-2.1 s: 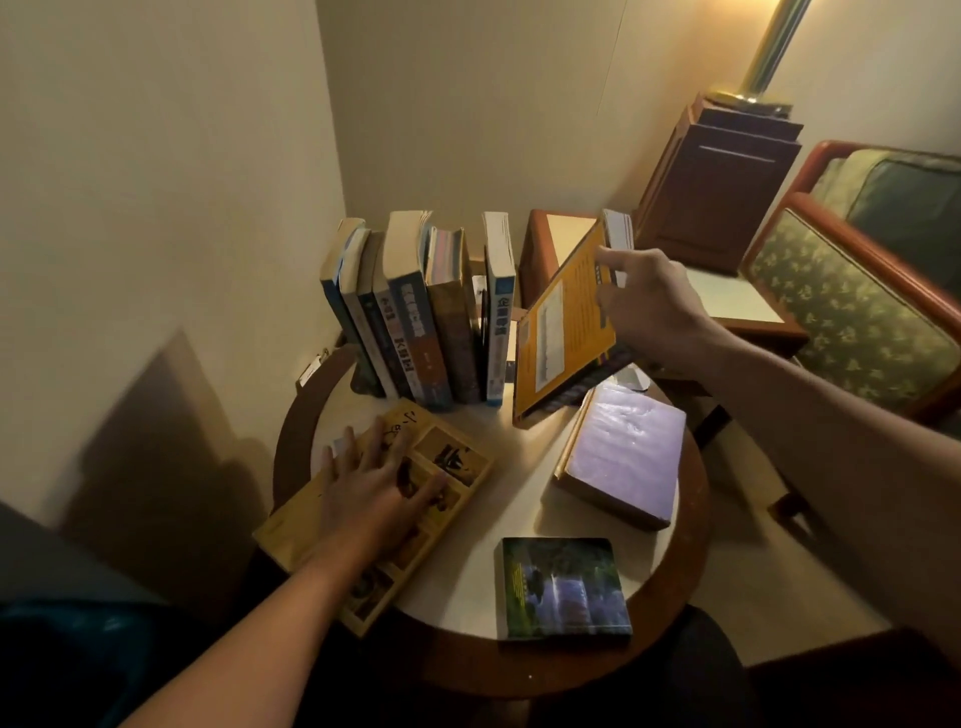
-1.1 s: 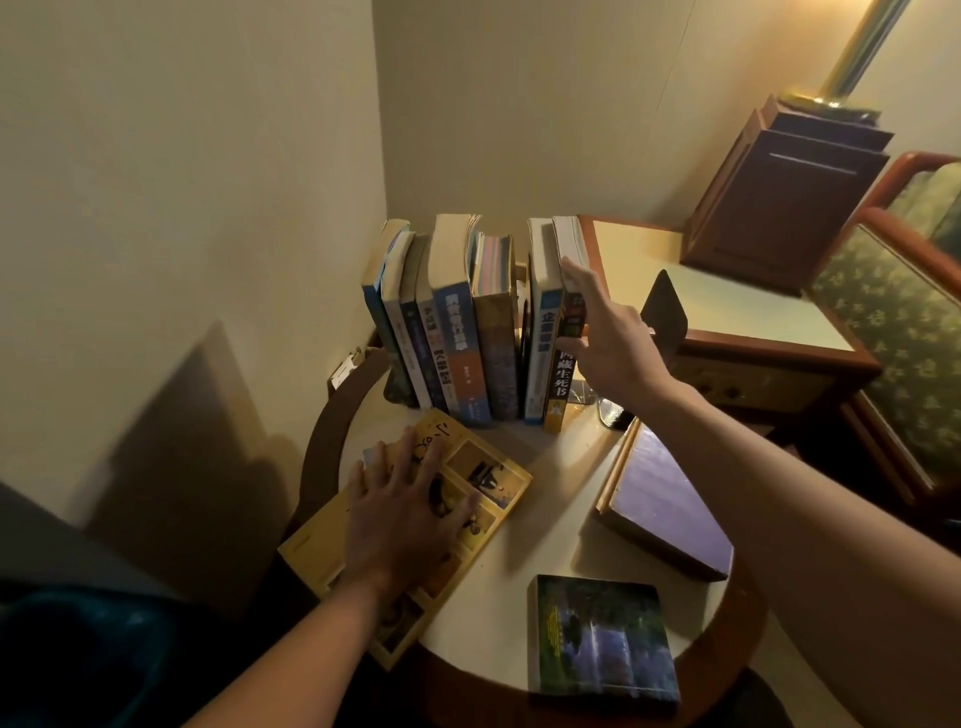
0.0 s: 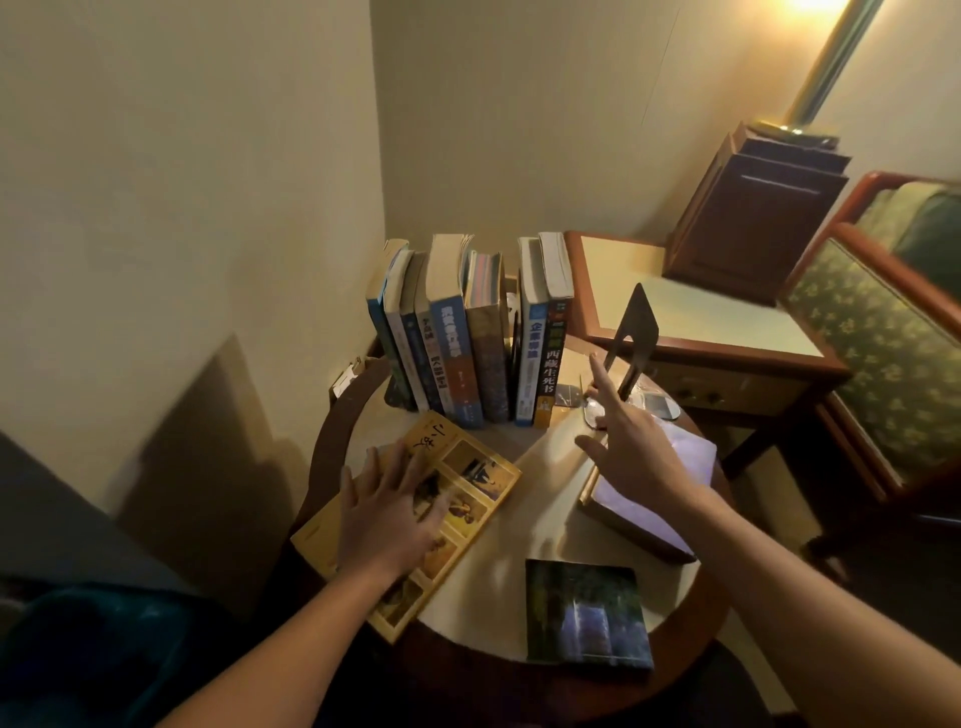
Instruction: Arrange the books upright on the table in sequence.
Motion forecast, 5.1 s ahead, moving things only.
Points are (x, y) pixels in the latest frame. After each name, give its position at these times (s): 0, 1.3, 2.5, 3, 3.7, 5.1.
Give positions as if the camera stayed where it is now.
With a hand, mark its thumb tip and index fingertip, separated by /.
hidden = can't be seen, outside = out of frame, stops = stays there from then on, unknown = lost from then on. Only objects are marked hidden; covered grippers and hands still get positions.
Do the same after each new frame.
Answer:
yellow illustrated book: (408, 521) (406, 516) (667, 463) (616, 369) (571, 349) (570, 328)
left hand: (451, 491)/(423, 442) (366, 534)/(349, 492) (487, 501)/(463, 465) (466, 509)/(438, 453) stops
right hand: (579, 441)/(599, 352) (459, 520)/(480, 464) (728, 434)/(703, 394) (651, 333)/(632, 317) (561, 369)/(579, 277) (571, 388)/(601, 297)

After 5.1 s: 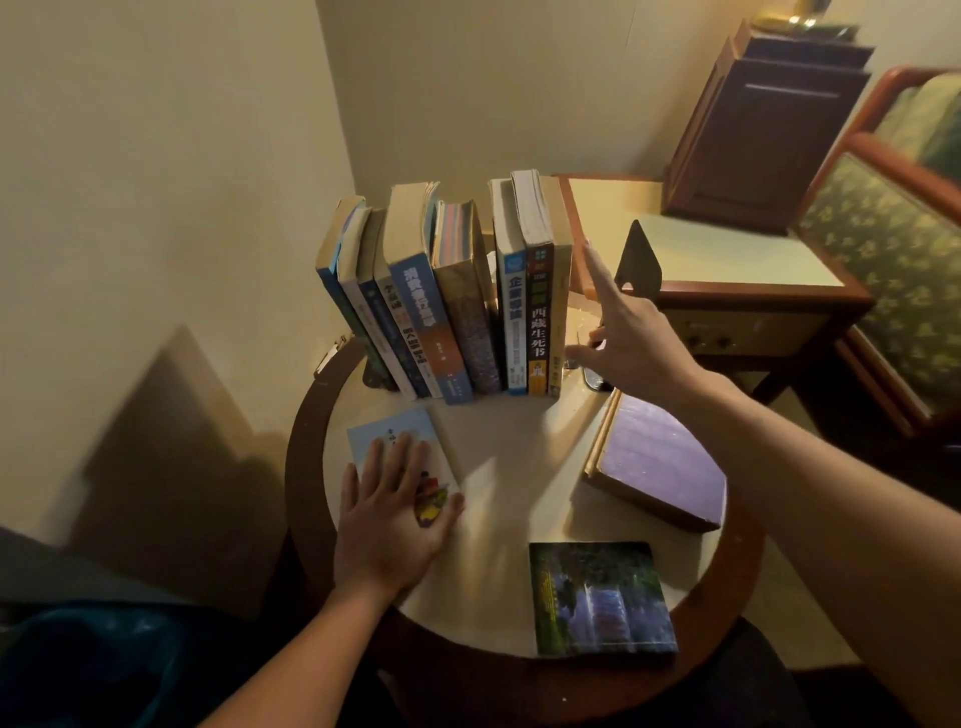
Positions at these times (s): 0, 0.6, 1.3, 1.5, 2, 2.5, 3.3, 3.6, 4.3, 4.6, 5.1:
thick purple book: (658, 461) (658, 461) (674, 434) (671, 433) (678, 439) (675, 454) (582, 447) (569, 447) (555, 449) (586, 437) (610, 333)
left hand: (455, 495)/(420, 437) (479, 466)/(448, 440) (652, 450)/(624, 437) (646, 454)/(620, 439) (647, 463)/(627, 408) (623, 477)/(621, 422) (577, 376)/(521, 334) (570, 362)/(532, 335) (469, 464)/(446, 417) stops
right hand: (565, 350)/(591, 239) (676, 457)/(708, 371) (667, 450)/(733, 430) (672, 449)/(728, 427) (681, 447)/(717, 402) (695, 431)/(703, 404) (586, 457)/(631, 355) (555, 454)/(591, 361) (557, 416)/(526, 381) (613, 396)/(578, 366) (631, 294)/(603, 258)

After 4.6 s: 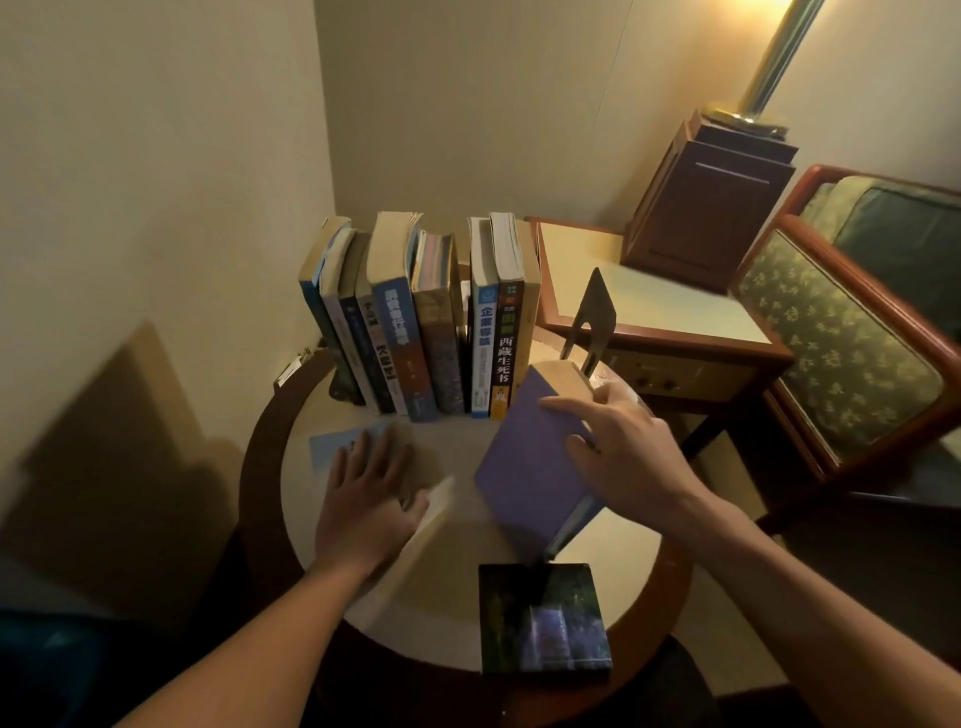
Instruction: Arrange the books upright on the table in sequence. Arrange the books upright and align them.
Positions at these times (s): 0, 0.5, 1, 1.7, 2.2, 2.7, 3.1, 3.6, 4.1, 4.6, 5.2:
thick purple book: (541, 458) (568, 365) (557, 325) (555, 343) (545, 343) stops
small light blue book: (356, 470) (356, 470) (356, 470) (356, 470) (356, 470) (356, 470) (373, 465) (393, 502) (424, 521) (427, 529) (521, 488)
small dark book with waterfall cover: (544, 618) (544, 618) (544, 618) (544, 618) (544, 618) (544, 618) (544, 618) (526, 543) (545, 522) stops
left hand: (426, 487)/(407, 431) (431, 482)/(412, 434) (434, 473)/(411, 433) (436, 473)/(411, 438) (435, 474)/(410, 431) (428, 468)/(411, 433) (432, 492)/(419, 441) (435, 525)/(373, 466) (437, 567)/(401, 489) (451, 585)/(410, 492) (468, 551)/(434, 475)
right hand: (567, 422)/(537, 392) (588, 332)/(566, 298) (563, 294)/(545, 280) (545, 320)/(533, 271) (538, 360)/(527, 286) (535, 377)/(563, 288) (522, 618)/(516, 521) (512, 555)/(532, 492) (456, 516)/(467, 475) (439, 524)/(434, 487) (555, 478)/(544, 453)

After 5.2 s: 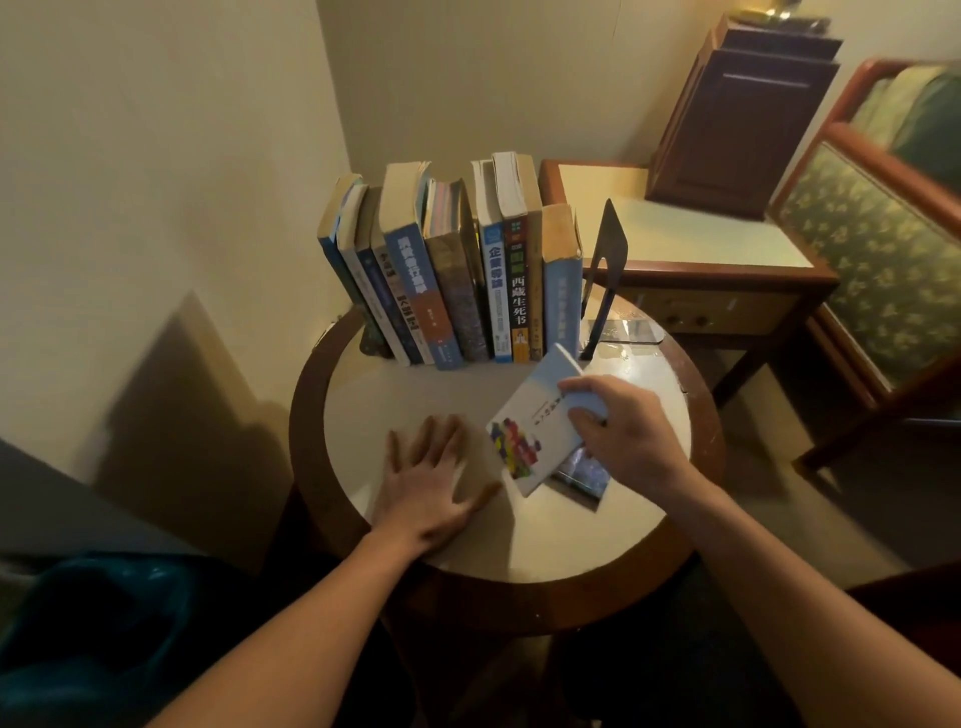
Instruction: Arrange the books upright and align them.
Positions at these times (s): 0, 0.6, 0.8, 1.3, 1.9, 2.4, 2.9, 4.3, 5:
small light blue book: (544, 420) (610, 287) (591, 301) (585, 308) stops
small dark book with waterfall cover: (580, 474) (580, 474) (580, 474) (580, 474) (555, 443) (561, 450) (558, 444) (623, 301) (592, 318)
left hand: (497, 480)/(462, 416) (481, 428)/(436, 379) (481, 427)/(435, 379) (479, 430)/(435, 379) (478, 431)/(434, 377) (514, 468)/(519, 418) (517, 471)/(510, 416) (485, 435)/(448, 386) (486, 436)/(450, 385)
right hand: (574, 407)/(564, 384) (627, 293)/(627, 264) (596, 300)/(594, 262) (581, 321)/(591, 258) (532, 480)/(547, 394) (564, 498)/(592, 402) (568, 488)/(585, 393) (629, 317)/(633, 271) (603, 334)/(590, 273)

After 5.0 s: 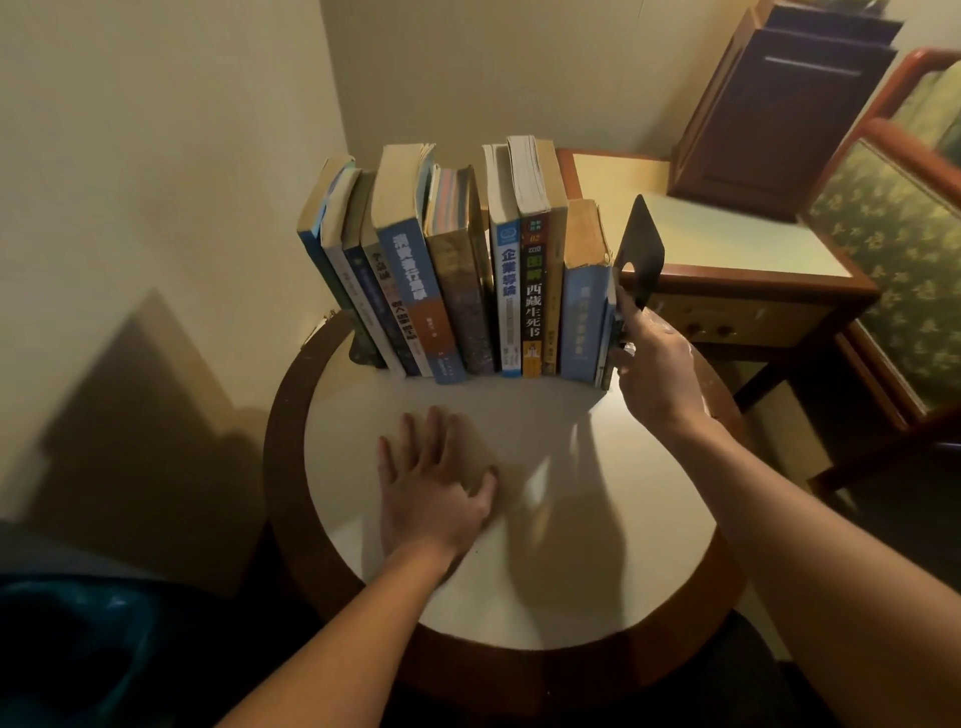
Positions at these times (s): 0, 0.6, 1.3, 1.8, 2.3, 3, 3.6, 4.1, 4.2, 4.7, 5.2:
left hand: (490, 466)/(451, 404) (492, 466)/(451, 404) (490, 467)/(447, 405) (472, 448)/(415, 384) (387, 370)/(304, 316) (425, 237)/(319, 248) (435, 255)/(338, 238) (438, 261)/(358, 238) (439, 259)/(358, 236) (435, 256)/(357, 240) (396, 265)/(358, 233)
right hand: (629, 351)/(617, 281) (615, 344)/(619, 320) (606, 362)/(615, 349) (593, 379)/(608, 302) (440, 324)/(443, 223) (331, 200)/(333, 153) (321, 195)/(338, 165) (324, 195)/(344, 156) (323, 194)/(342, 158) (318, 197)/(344, 156) (328, 197)/(340, 160)

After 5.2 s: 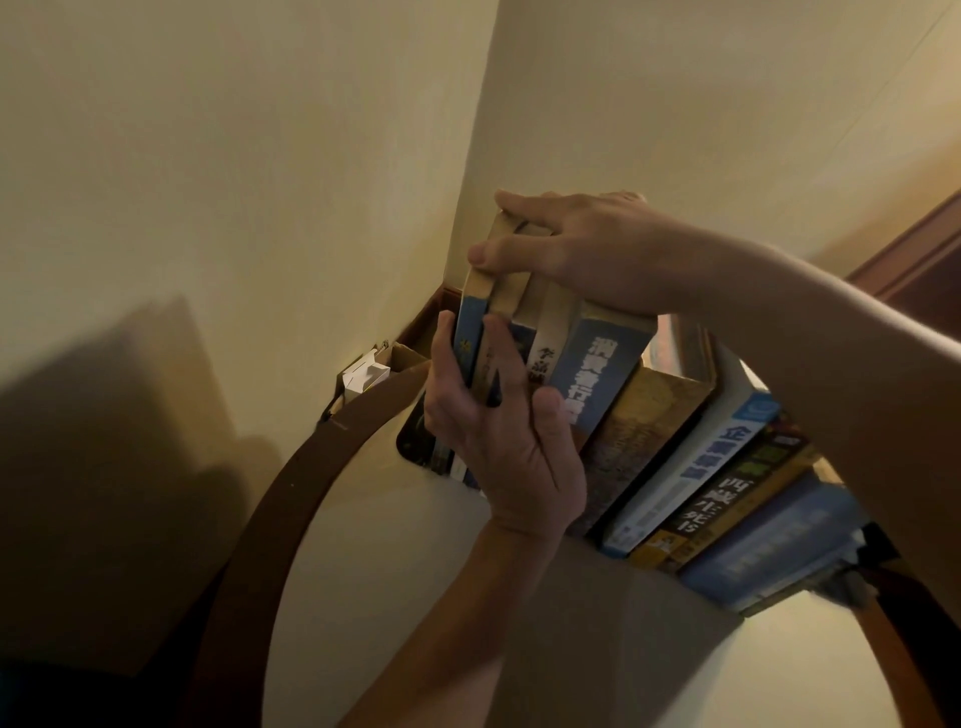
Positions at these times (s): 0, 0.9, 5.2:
left hand: (532, 378)/(487, 308) (546, 374)/(489, 313) (867, 331)/(830, 271)
right hand: (468, 247)/(492, 196) (468, 245)/(491, 166) unknown

